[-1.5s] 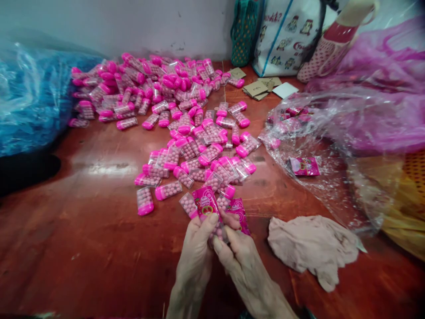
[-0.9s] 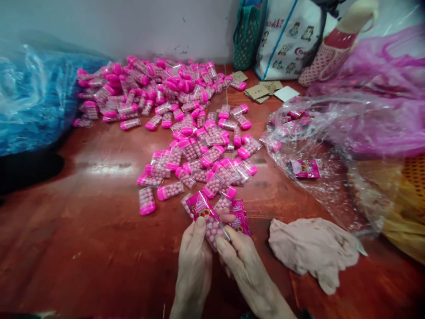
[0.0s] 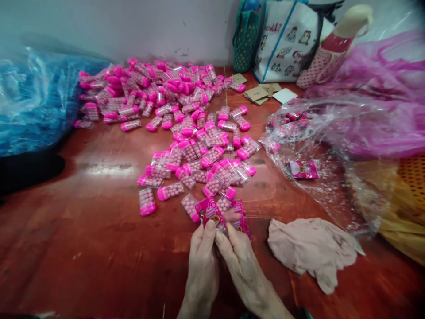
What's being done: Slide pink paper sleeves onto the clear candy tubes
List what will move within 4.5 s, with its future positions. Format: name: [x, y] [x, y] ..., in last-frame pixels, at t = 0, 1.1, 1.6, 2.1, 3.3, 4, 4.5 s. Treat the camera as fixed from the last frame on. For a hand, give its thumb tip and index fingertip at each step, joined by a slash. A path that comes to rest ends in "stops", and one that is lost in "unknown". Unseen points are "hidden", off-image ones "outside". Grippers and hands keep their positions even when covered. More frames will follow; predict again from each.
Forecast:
clear candy tube with pink cap: [217, 227] [214, 234] [96, 295] hidden hidden hidden hidden
pink printed sleeve: [209, 212] [208, 220] [83, 292] hidden hidden hidden hidden
pink printed sleeve: hidden hidden hidden [237, 230] [239, 225] [271, 226] [299, 233]
beige cloth: [314, 248] [314, 248] [314, 248] [322, 258] [339, 270] stops
left hand: [213, 219]/[224, 218] [211, 228]/[222, 227] [133, 280]/[133, 266] unknown

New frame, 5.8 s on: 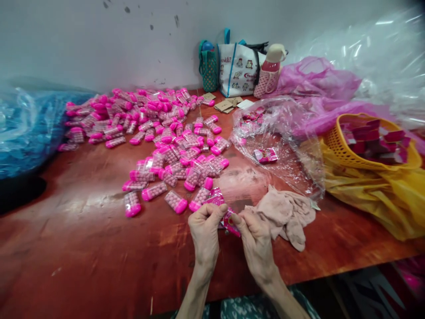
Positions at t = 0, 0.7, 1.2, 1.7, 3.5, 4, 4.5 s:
pink printed sleeve: [230, 222] [217, 208] [215, 210] [214, 210] [185, 216] [163, 220] [164, 223]
left hand: [225, 206]/[222, 218] [221, 214]/[210, 204] [215, 220]/[210, 218] [215, 221]/[210, 219] [170, 213]/[166, 212] [148, 220]/[146, 219] [150, 224]/[144, 220]
right hand: [237, 214]/[237, 231] [228, 216]/[226, 220] [226, 218]/[222, 223] [224, 218]/[220, 225] unknown

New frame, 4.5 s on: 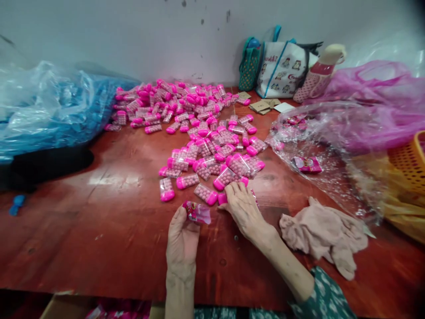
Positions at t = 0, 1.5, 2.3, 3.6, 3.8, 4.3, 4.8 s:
pink printed sleeve: [197, 213] [207, 210] [206, 209] [198, 199] [199, 197] [201, 198] [211, 197]
clear candy tube with pink cap: [230, 192] [231, 218] [229, 221] [219, 210] [221, 208] [217, 212] [224, 210]
left hand: [186, 212]/[184, 206] [214, 216]/[213, 210] [214, 211]/[214, 206] [211, 206]/[210, 206] [213, 205]/[214, 205] [211, 204]/[217, 204] [218, 208]/[225, 206]
right hand: [225, 204]/[223, 195] [221, 221]/[224, 212] [219, 229]/[227, 191] [221, 223]/[224, 206] [224, 216]/[222, 216] [220, 221]/[217, 221] [224, 218]/[222, 214]

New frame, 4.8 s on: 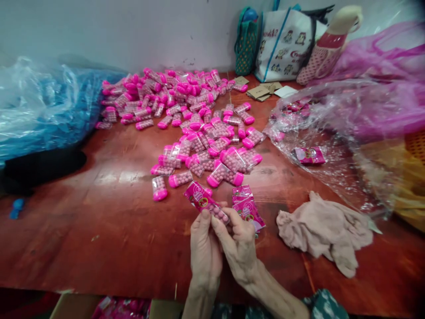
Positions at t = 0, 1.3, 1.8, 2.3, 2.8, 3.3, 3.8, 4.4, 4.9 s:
pink printed sleeve: [200, 198] [204, 212] hidden hidden hidden hidden hidden hidden hidden
clear candy tube with pink cap: [215, 210] [214, 224] hidden hidden hidden hidden hidden hidden hidden
pink printed sleeve: hidden [249, 217] [249, 217] [249, 217] [248, 212] [260, 209] [254, 214] [245, 223] [241, 216]
left hand: [206, 209]/[216, 206] [213, 222]/[224, 218] unknown
right hand: [213, 219]/[212, 215] [202, 240]/[207, 240] [286, 221]/[292, 207] [300, 216]/[299, 208] [258, 212]/[257, 225] [272, 212]/[267, 205] unknown

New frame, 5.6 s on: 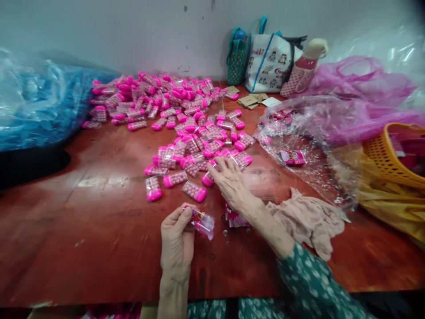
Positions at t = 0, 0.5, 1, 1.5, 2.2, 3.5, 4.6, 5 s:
pink printed sleeve: [201, 222] [182, 207] [187, 208] [196, 209] [196, 209] [191, 199] [195, 192] [198, 193]
clear candy tube with pink cap: [211, 175] [221, 193] [214, 215] [227, 210] [226, 212] [220, 212] [210, 208] [210, 209]
left hand: [192, 210]/[191, 207] [170, 203]/[168, 204] [179, 203]/[177, 201] [190, 207]/[203, 200] [202, 209]/[202, 197] [207, 206]/[213, 202] [203, 204]/[210, 198] [207, 207]/[211, 197]
right hand: [219, 177]/[210, 167] [215, 201]/[224, 189] [217, 219]/[218, 206] [227, 217]/[226, 203] [226, 218]/[227, 204] [220, 222]/[221, 207] [213, 213]/[217, 206] [220, 213]/[218, 201]

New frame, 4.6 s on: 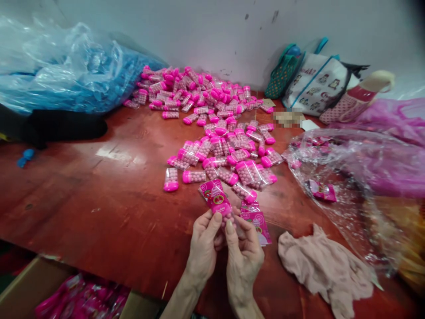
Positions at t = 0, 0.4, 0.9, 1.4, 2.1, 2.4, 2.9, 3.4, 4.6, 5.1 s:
pink printed sleeve: [215, 198] [219, 199] [255, 209] [255, 208] [253, 207] [245, 213] [234, 204] [235, 208] [231, 216] hidden
clear candy tube with pink cap: [227, 219] [227, 220] [240, 230] [240, 227] [238, 227] [234, 232] [231, 223] [234, 223] [234, 227] hidden
left hand: [222, 212]/[230, 209] [225, 217]/[230, 207] [244, 236]/[246, 234] [242, 228]/[238, 208] [234, 221]/[236, 212] [232, 221]/[232, 211] [227, 214]/[226, 207] [234, 222]/[233, 216] [233, 221]/[237, 216] unknown
right hand: [229, 226]/[233, 219] [239, 228]/[238, 215] [245, 218]/[244, 219] [247, 221]/[243, 218] [246, 223]/[242, 221] [236, 225]/[232, 226] [226, 235]/[234, 214] [238, 233]/[237, 220] [231, 235]/[225, 240] [314, 251]/[310, 240]

